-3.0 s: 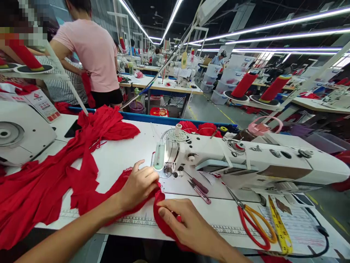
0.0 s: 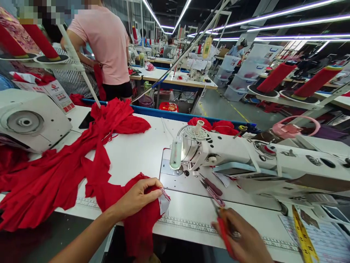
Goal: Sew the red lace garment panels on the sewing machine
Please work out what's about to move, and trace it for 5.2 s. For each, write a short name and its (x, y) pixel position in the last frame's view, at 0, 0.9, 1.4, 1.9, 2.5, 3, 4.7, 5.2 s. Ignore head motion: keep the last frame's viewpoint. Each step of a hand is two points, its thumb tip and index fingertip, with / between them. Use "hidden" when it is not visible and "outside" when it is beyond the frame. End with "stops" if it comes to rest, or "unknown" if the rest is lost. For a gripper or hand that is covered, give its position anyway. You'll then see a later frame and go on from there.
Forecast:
red lace bra garment: (138, 216) (137, 220) (131, 142) (155, 153) (153, 151) (153, 148) (154, 145) (155, 144)
scissors with red and yellow handles: (223, 221) (186, 220) (254, 221) (256, 208) stops
left hand: (161, 189)/(161, 196) (160, 193)/(160, 199) (145, 113)/(143, 112) (167, 179)/(171, 180) (164, 177)/(167, 177) (167, 173)/(166, 176) unknown
right hand: (217, 224)/(223, 228) (174, 218)/(195, 224) (246, 220)/(253, 223) (238, 201)/(234, 195) (175, 186)/(172, 180) (179, 179)/(177, 171) (183, 179)/(181, 179) (182, 179)/(181, 181)

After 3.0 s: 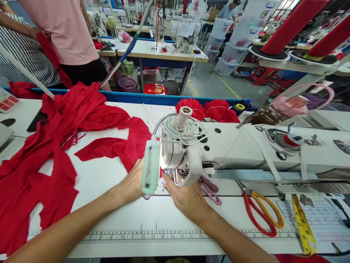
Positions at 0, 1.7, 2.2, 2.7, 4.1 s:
right hand: (166, 182)/(163, 172) (170, 184)/(168, 182) (170, 183)/(169, 184) (188, 178)/(179, 179) (178, 181)/(179, 193)

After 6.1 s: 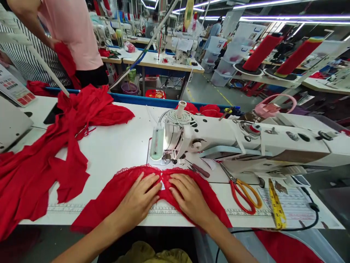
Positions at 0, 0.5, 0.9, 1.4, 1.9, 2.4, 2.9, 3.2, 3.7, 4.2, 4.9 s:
red lace bra garment: (163, 186) (159, 187) (159, 187) (159, 188) (159, 190) (159, 191) (159, 190) (158, 190) (160, 191) (131, 209) (129, 215)
left hand: (156, 193)/(163, 184) (153, 186)/(157, 180) (153, 187)/(158, 176) (152, 186)/(158, 176) (156, 191)/(158, 176) (158, 192)/(160, 177) (155, 190)/(159, 177) (155, 190)/(158, 177) (156, 174)/(156, 165) (146, 169)/(148, 171) (149, 179)/(148, 181)
right hand: (173, 188)/(166, 183) (164, 185)/(160, 182) (165, 185)/(162, 179) (164, 184)/(159, 176) (164, 188)/(160, 178) (165, 187)/(160, 181) (164, 186)/(160, 181) (165, 186)/(160, 181) (168, 176)/(164, 167) (124, 257)/(122, 238) (152, 183)/(150, 175)

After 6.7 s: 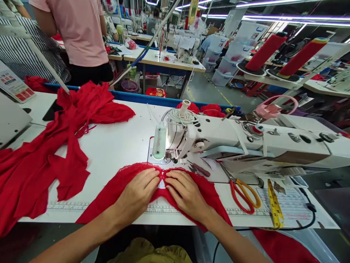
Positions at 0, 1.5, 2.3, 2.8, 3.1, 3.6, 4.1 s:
right hand: (171, 184)/(163, 182) (187, 187)/(174, 172) (179, 188)/(165, 174) (178, 187)/(165, 174) (178, 188)/(166, 174) (175, 186)/(165, 174) (171, 186)/(165, 173)

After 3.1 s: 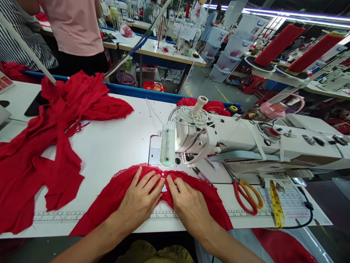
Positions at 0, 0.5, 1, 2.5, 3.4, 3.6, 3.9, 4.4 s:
left hand: (161, 190)/(165, 180) (161, 191)/(166, 180) (160, 194)/(166, 181) (158, 187)/(159, 166) (156, 184)/(160, 164) (157, 185)/(160, 165) (157, 187)/(158, 166) (157, 188)/(158, 167)
right hand: (182, 191)/(168, 176) (179, 190)/(168, 177) (174, 189)/(167, 175) (164, 191)/(169, 170) stops

